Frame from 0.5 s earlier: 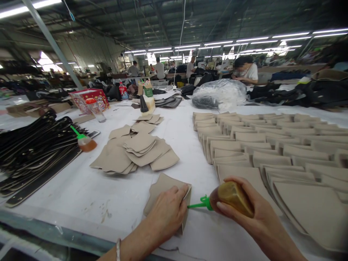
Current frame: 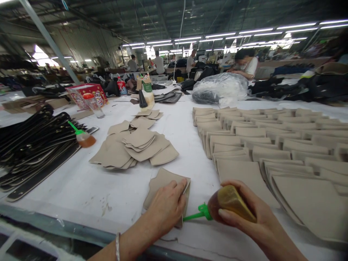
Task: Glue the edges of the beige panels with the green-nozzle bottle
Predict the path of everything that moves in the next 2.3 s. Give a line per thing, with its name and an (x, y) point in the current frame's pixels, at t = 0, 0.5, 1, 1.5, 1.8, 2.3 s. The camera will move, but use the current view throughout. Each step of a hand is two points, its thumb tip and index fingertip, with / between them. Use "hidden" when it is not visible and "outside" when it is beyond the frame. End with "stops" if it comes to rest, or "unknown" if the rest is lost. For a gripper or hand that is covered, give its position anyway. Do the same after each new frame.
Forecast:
amber glue bottle with green nozzle: (230, 205) (230, 210) (231, 208) (231, 195) (230, 197) (232, 188)
right hand: (221, 203)/(225, 186) (223, 209)/(226, 189) (223, 210)/(226, 189) (223, 201)/(229, 182) (222, 200)/(226, 181) (222, 190)/(230, 174)

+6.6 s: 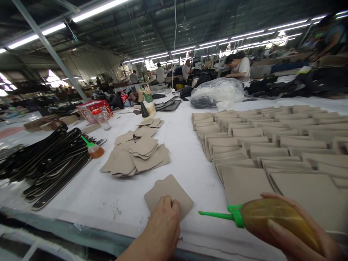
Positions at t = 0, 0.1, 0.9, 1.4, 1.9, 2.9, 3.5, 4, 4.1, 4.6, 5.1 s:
amber glue bottle with green nozzle: (276, 223) (277, 222) (228, 193) (218, 190) (218, 184) (220, 202) (220, 208) (221, 197) (221, 201) (221, 206) (223, 194)
left hand: (171, 224)/(178, 214) (172, 224)/(178, 215) (178, 194)/(189, 191) (179, 195)/(188, 194) (179, 193)/(188, 192) (179, 191)/(187, 185) stops
right hand: (267, 217)/(266, 196) (267, 216)/(266, 195) (218, 191)/(227, 176) (208, 187)/(215, 173) (210, 187)/(217, 173) (211, 205)/(217, 187) (213, 208)/(217, 189) (214, 202)/(219, 184) (213, 205)/(218, 186) (214, 208)/(218, 188) (215, 197)/(220, 180)

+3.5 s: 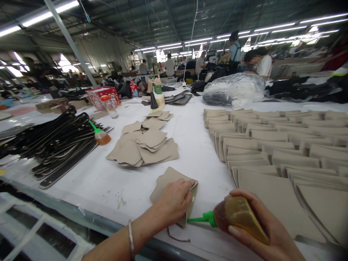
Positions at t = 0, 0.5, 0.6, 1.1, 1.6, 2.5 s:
amber glue bottle with green nozzle: (239, 217) (240, 204) (241, 209) (241, 215) (244, 203) (243, 200)
right hand: (232, 216)/(235, 195) (232, 210)/(237, 190) (231, 213)/(236, 191) (233, 216)/(236, 194) (234, 204)/(240, 186) (234, 199)/(241, 182)

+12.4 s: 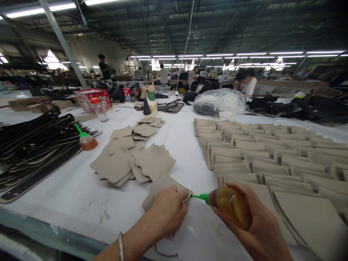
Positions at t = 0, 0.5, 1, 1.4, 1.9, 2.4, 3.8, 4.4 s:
amber glue bottle with green nozzle: (231, 204) (233, 205) (234, 206) (231, 221) (231, 225) (232, 222) (233, 202) (233, 213)
left hand: (181, 203)/(187, 201) (182, 203)/(189, 199) (180, 205)/(188, 199) (179, 204)/(188, 194) stops
right hand: (220, 203)/(227, 186) (223, 204)/(230, 187) (224, 208)/(230, 191) (222, 220)/(227, 201) (222, 226)/(227, 204) (222, 225)/(229, 205) (224, 205)/(231, 187) (224, 209)/(230, 194)

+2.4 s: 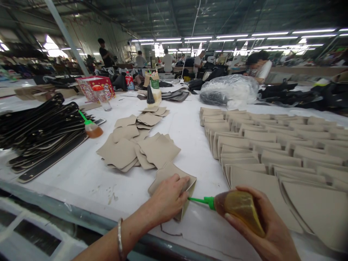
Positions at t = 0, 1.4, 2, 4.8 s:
amber glue bottle with green nozzle: (239, 210) (242, 191) (241, 202) hidden
beige panel: (172, 185) (171, 185) (172, 185) (190, 109)
left hand: (185, 191)/(191, 181) (184, 190)/(193, 183) (184, 190)/(193, 182) (168, 192)/(176, 184)
right hand: (229, 212)/(236, 194) (232, 193)/(240, 177) (232, 197)/(239, 183) unknown

